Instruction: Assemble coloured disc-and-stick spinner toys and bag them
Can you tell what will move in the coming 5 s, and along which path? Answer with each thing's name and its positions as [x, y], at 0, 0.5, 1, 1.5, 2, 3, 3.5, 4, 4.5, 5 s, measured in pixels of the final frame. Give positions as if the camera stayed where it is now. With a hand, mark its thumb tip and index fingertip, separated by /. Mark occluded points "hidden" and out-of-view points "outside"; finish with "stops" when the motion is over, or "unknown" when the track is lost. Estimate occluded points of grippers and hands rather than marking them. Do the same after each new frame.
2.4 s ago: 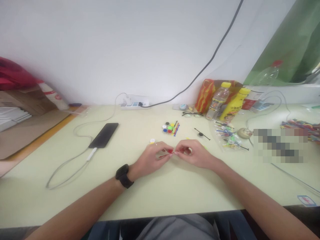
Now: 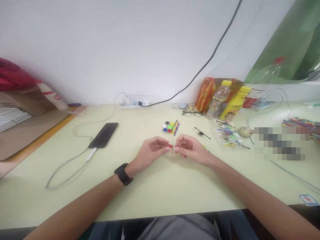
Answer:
red disc: [170, 146] [172, 149] [178, 145] [179, 149] [181, 153] [181, 153] [182, 150] [203, 130] [200, 138] [200, 137]
red pointer stick: [173, 147] [173, 148] [177, 142] [189, 133] [182, 153] [182, 153] [180, 149] [200, 128] [200, 137] [201, 138]
white disc: hidden hidden hidden hidden hidden [157, 141] [155, 139] [165, 143] [177, 162] [169, 146]
left hand: [171, 150]/[168, 146] [172, 155]/[170, 149] [174, 155]/[172, 142] [166, 144]/[165, 139] [163, 144]/[161, 143] [157, 139]/[158, 141] [158, 140]/[157, 141] [166, 145]/[167, 141] [181, 167]/[181, 162] [172, 152]/[174, 146]
right hand: [175, 150]/[178, 148] [173, 152]/[175, 152] [178, 146]/[185, 152] [187, 139]/[189, 144] [188, 141]/[193, 148] [191, 142]/[193, 144] [180, 152]/[188, 154] [199, 130]/[206, 136] [199, 129]/[202, 136] [186, 144]/[176, 141]

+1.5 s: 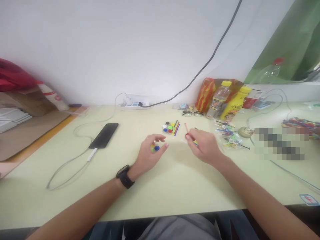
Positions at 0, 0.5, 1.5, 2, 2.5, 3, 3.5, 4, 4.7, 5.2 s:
red disc: [180, 149] [182, 153] [182, 153] [182, 150] [204, 131] [201, 138] stops
red pointer stick: [190, 133] [182, 153] [182, 153] [181, 150] [200, 129] [201, 137] stops
white disc: hidden hidden [157, 141] [156, 140] [165, 143] [177, 162] [170, 147] [169, 147] [170, 150] [170, 149]
white pointer stick: hidden hidden [185, 138] hidden hidden hidden hidden hidden [167, 151] [168, 150]
left hand: [166, 144]/[165, 139] [163, 145]/[161, 144] [158, 139]/[158, 141] [158, 141]/[158, 141] [167, 145]/[168, 142] [181, 167]/[182, 163] [172, 152]/[175, 146] [173, 153]/[174, 147] [175, 152]/[178, 147] [172, 152]/[174, 150]
right hand: [187, 139]/[189, 144] [189, 142]/[193, 149] [192, 142]/[193, 144] [181, 152]/[188, 155] [199, 131]/[206, 136] [199, 130]/[202, 137] [186, 144]/[177, 141] [185, 146]/[176, 140] [176, 149]/[167, 146] [176, 152]/[171, 148]

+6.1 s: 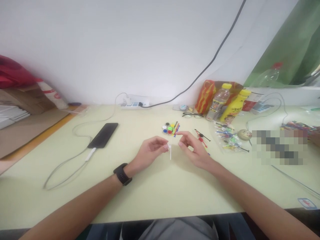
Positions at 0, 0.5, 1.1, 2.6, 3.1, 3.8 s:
white disc: [169, 145] [170, 146] [169, 144] [169, 144] [172, 150] [206, 131]
white pointer stick: [170, 149] [171, 149] [170, 146] [171, 147] [174, 152] [205, 130]
left hand: [170, 147]/[169, 144] [170, 147]/[169, 144] [169, 146]/[167, 143] [168, 145]/[167, 144] [174, 155]/[170, 150] [173, 154]/[173, 152]
right hand: [181, 143]/[176, 133] [179, 150]/[183, 161] [180, 146]/[183, 150] [182, 141]/[176, 148] [174, 151]/[175, 151] [207, 130]/[207, 132]

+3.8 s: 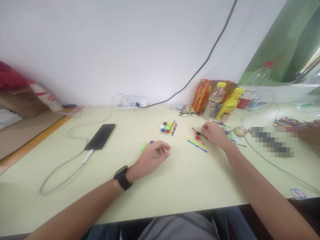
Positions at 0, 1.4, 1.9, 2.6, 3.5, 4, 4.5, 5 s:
blue disc: [151, 142] [151, 142] [151, 142] [151, 142] [151, 142] [151, 142] [157, 142] [159, 137]
blue pointer stick: [198, 146] hidden [186, 155] [184, 153] [179, 138] [177, 124] [176, 123] [177, 131]
yellow pointer stick: [194, 142] [188, 140] [180, 146] stops
green pointer stick: [197, 143] hidden [181, 148] stops
right hand: [204, 129]/[204, 130] [192, 143]/[193, 144] [184, 149]/[187, 152] [190, 157]/[191, 159] [184, 152]/[185, 152] [182, 144]/[181, 144] [186, 144]/[180, 143] [182, 149]/[183, 148]

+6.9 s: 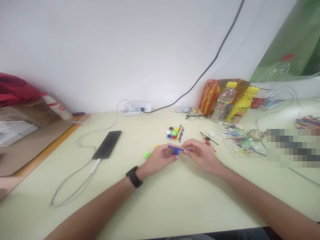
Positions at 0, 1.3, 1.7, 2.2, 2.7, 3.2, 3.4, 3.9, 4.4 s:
blue pointer stick: [177, 149] [174, 151] [173, 151] [173, 151] [172, 152] [176, 156] [179, 153] stops
left hand: [181, 158]/[181, 152] [177, 152]/[180, 148] [176, 151]/[177, 148] [176, 152]/[179, 149] [176, 152]/[178, 149] [175, 153]/[177, 147] [175, 151]/[175, 149] [174, 150]/[173, 147] [177, 154]/[175, 150]
right hand: [185, 151]/[181, 149] [179, 152]/[174, 151] [183, 149]/[180, 150] [182, 151]/[179, 153] [183, 150]/[180, 153] [183, 149]/[179, 145] [184, 145]/[181, 136] [184, 146]/[186, 155] [180, 150]/[182, 151]

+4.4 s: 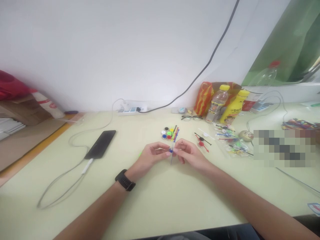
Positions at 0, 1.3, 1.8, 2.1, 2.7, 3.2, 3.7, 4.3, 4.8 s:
blue disc: [171, 151] [168, 147] [173, 151] [189, 139] hidden hidden [196, 142] stops
blue pointer stick: [172, 153] [171, 149] [176, 151] [189, 137] [197, 141] stops
yellow disc: hidden hidden hidden hidden [151, 146] [159, 147] [166, 150] stops
yellow pointer stick: hidden hidden hidden [189, 154] [184, 149] [184, 145] [185, 144] [166, 152] [165, 152]
left hand: [171, 154]/[169, 150] [168, 150]/[167, 146] [172, 154]/[171, 149] [167, 148]/[165, 145] [150, 143]/[148, 141] [162, 149]/[158, 147] [170, 152]/[168, 149] [174, 156]/[173, 151] [172, 154]/[172, 152]
right hand: [174, 149]/[176, 151] [180, 144]/[178, 154] [174, 151]/[174, 151] [191, 141]/[191, 142] [190, 150]/[191, 150] [191, 150]/[191, 153] [182, 146]/[185, 148] [174, 151]/[171, 151] [173, 153]/[173, 153]

